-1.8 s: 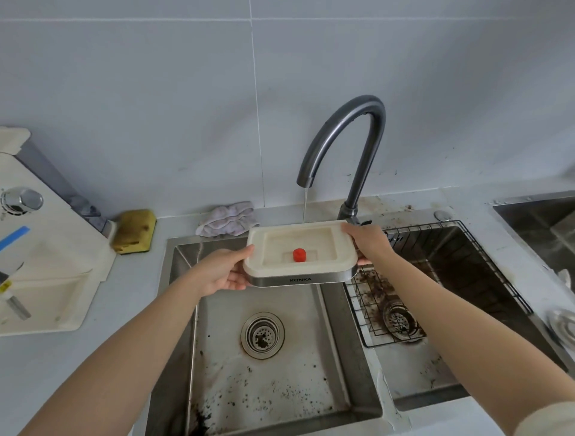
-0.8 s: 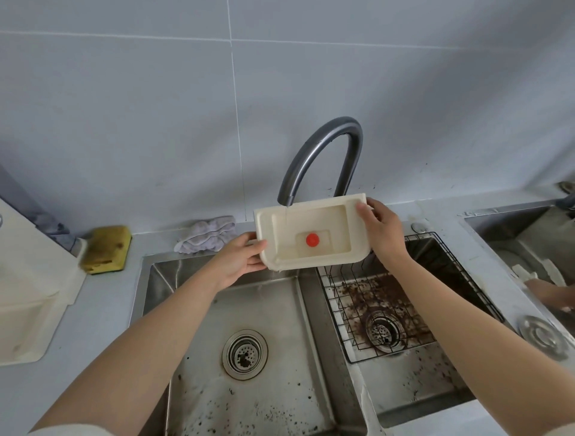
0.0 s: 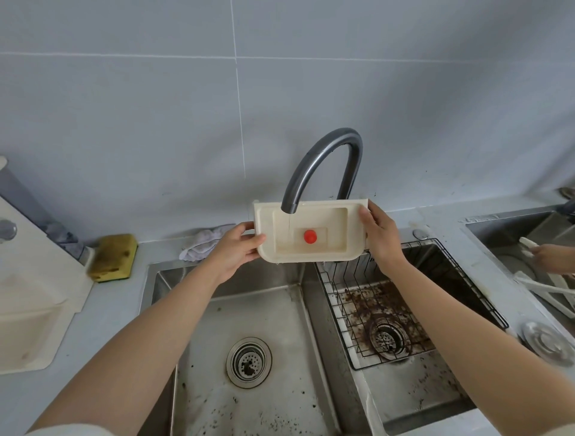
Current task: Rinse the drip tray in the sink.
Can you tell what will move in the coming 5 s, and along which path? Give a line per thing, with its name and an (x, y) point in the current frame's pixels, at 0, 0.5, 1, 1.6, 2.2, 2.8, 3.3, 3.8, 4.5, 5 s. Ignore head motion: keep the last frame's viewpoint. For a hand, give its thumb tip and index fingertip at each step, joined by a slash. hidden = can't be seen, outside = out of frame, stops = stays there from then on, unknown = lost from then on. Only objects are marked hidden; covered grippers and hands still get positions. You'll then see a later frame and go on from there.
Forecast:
cream drip tray with red float: (311, 232) (288, 244) (268, 242) (261, 239) (254, 252) (254, 264) (257, 248) (241, 223) (268, 230) (296, 234)
left hand: (267, 237)/(262, 226) (245, 240)/(243, 231) (225, 239)/(219, 228) (226, 226)/(217, 218) (209, 238)/(216, 243) (208, 262)/(215, 263) (213, 259)/(221, 255) (192, 229)/(193, 226) (225, 239)/(232, 238) (254, 246)/(261, 247)
right hand: (362, 205)/(351, 201) (339, 224)/(328, 224) (320, 223)/(308, 223) (307, 232)/(294, 231) (302, 237)/(297, 237) (294, 244)/(290, 236) (296, 226)/(292, 205) (290, 214)/(278, 200) (310, 205)/(305, 189) (338, 206)/(336, 193)

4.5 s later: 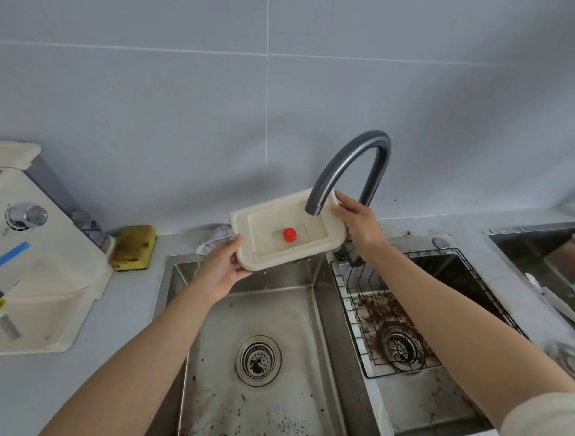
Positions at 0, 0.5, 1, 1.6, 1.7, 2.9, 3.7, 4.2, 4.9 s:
cream drip tray with red float: (287, 230) (315, 236) (317, 266) (292, 292) (290, 288) (271, 286) (263, 304) (263, 317) (249, 322)
left hand: (244, 237)/(251, 236) (273, 246)/(279, 247) (276, 275)/(284, 279) (251, 296)/(257, 296) (249, 293)/(255, 293) (227, 288)/(232, 289) (241, 310)/(215, 270) (235, 282)/(213, 298) (214, 285)/(199, 296)
right hand: (332, 207)/(327, 191) (361, 210)/(359, 197) (359, 237)/(354, 229) (388, 239)/(373, 259) (395, 236)/(371, 256) (300, 322)/(309, 266) (291, 317)/(288, 309) (294, 301)/(294, 342) (278, 301)/(286, 348)

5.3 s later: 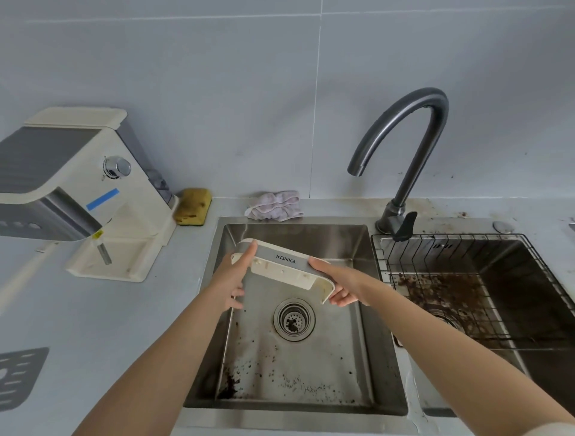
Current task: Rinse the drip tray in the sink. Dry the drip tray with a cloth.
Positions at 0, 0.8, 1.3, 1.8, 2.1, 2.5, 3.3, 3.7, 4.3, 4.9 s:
cream drip tray with red float: (284, 267) (268, 244) (241, 238) (240, 243) (244, 242) (262, 236) (261, 235) (264, 237) (255, 246) (255, 250)
pale lilac cloth: (274, 206) (274, 206) (274, 206) (264, 207) (269, 207) (247, 198) (233, 251) (239, 261) (270, 259) (298, 248)
left hand: (257, 241)/(241, 254) (238, 247)/(244, 244) (214, 249)/(219, 244) (212, 254)/(219, 248) (217, 257)/(226, 246) (234, 250)/(245, 240) (212, 243)/(245, 230) (231, 233)/(263, 234) (221, 244)/(223, 233) (216, 251)/(220, 236)
right hand: (309, 259)/(316, 289) (289, 276)/(299, 231) (277, 208)/(273, 185) (270, 213)/(262, 200) (276, 204)/(271, 197) (244, 198)/(242, 176) (231, 262)/(237, 252) (244, 275)/(238, 261) (289, 270)/(274, 258) (306, 251)/(296, 230)

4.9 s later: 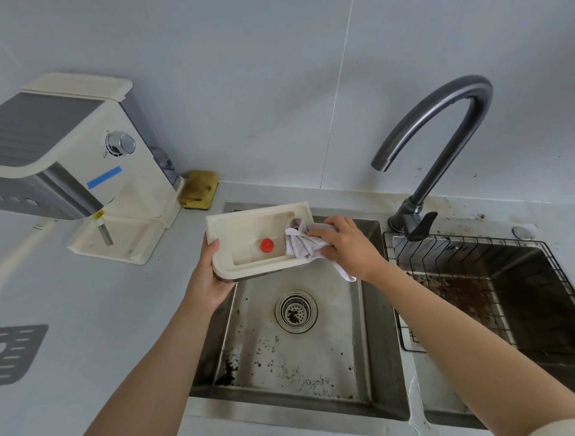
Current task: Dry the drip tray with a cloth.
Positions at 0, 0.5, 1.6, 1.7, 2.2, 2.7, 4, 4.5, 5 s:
cream drip tray with red float: (262, 241) (279, 242) (279, 233) (275, 230) (286, 231) (288, 237) (273, 231) (261, 225) (273, 232)
pale lilac cloth: (308, 242) (302, 217) (312, 216) (317, 217) (301, 220) (285, 248) (311, 245) (267, 217) (285, 214)
left hand: (222, 240)/(226, 224) (240, 230)/(252, 224) (244, 225)/(245, 209) (240, 224)/(241, 209) (256, 223)/(252, 204) (256, 227)/(252, 211) (243, 223)/(234, 207) (234, 219)/(251, 214) (260, 227)/(267, 223)
right hand: (316, 246)/(307, 223) (303, 217)/(299, 199) (308, 202)/(315, 197) (314, 200)/(322, 211) (298, 209)/(309, 208) (268, 242)/(278, 249) (295, 227)/(304, 237) (264, 219)/(275, 212) (278, 220)/(294, 217)

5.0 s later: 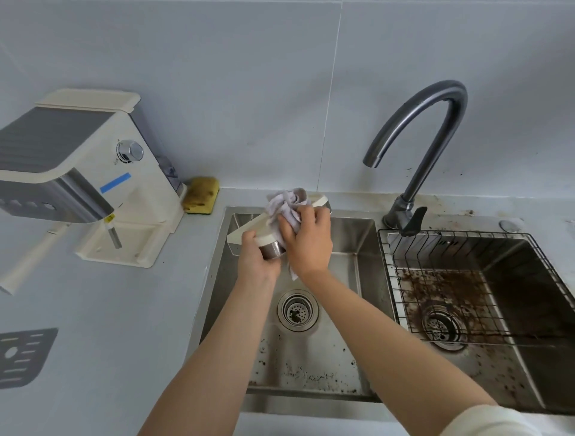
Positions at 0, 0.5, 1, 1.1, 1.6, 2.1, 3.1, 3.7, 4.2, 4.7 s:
cream drip tray with red float: (275, 228) (268, 227) (253, 233) (254, 235) (263, 241) (261, 252) (263, 244) (260, 279) (228, 353) (104, 356)
pale lilac cloth: (286, 211) (313, 198) (312, 214) (313, 213) (326, 213) (307, 197) (296, 201) stops
left hand: (262, 225)/(269, 220) (237, 238)/(246, 226) (214, 232)/(220, 224) (214, 231)/(220, 224) (221, 251)/(234, 232) (229, 259)/(238, 245) (226, 244)/(236, 235) (217, 272)/(224, 252) (197, 418)/(186, 319) (75, 400)/(76, 333)
right hand: (279, 217)/(294, 215) (310, 196)/(323, 194) (306, 200)/(312, 206) (308, 196)/(313, 203) (322, 189)/(325, 200) (304, 191)/(302, 187) (287, 223)/(299, 187) (289, 316)/(307, 257) (270, 386)/(287, 308) (129, 395)/(174, 323)

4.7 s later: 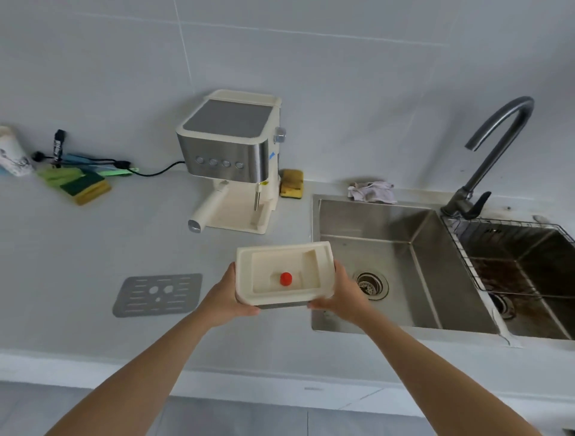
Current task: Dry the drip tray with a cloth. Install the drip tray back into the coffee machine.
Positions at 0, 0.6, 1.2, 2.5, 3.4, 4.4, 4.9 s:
cream drip tray with red float: (285, 274) (258, 291) stops
slotted metal drip grate: (159, 295) (159, 295) (159, 295) (161, 297) (262, 291) stops
left hand: (260, 308)/(250, 263) (230, 326)/(223, 284) (197, 313)/(168, 271) (117, 298)/(115, 298) (230, 282)/(212, 286) (234, 286)/(216, 277) (237, 324)/(225, 286)
right hand: (305, 305)/(324, 259) (270, 325)/(297, 290) (239, 292)/(271, 253) (175, 290)/(176, 287) (278, 279)/(294, 280) (279, 288)/(305, 276) (266, 319)/(295, 273)

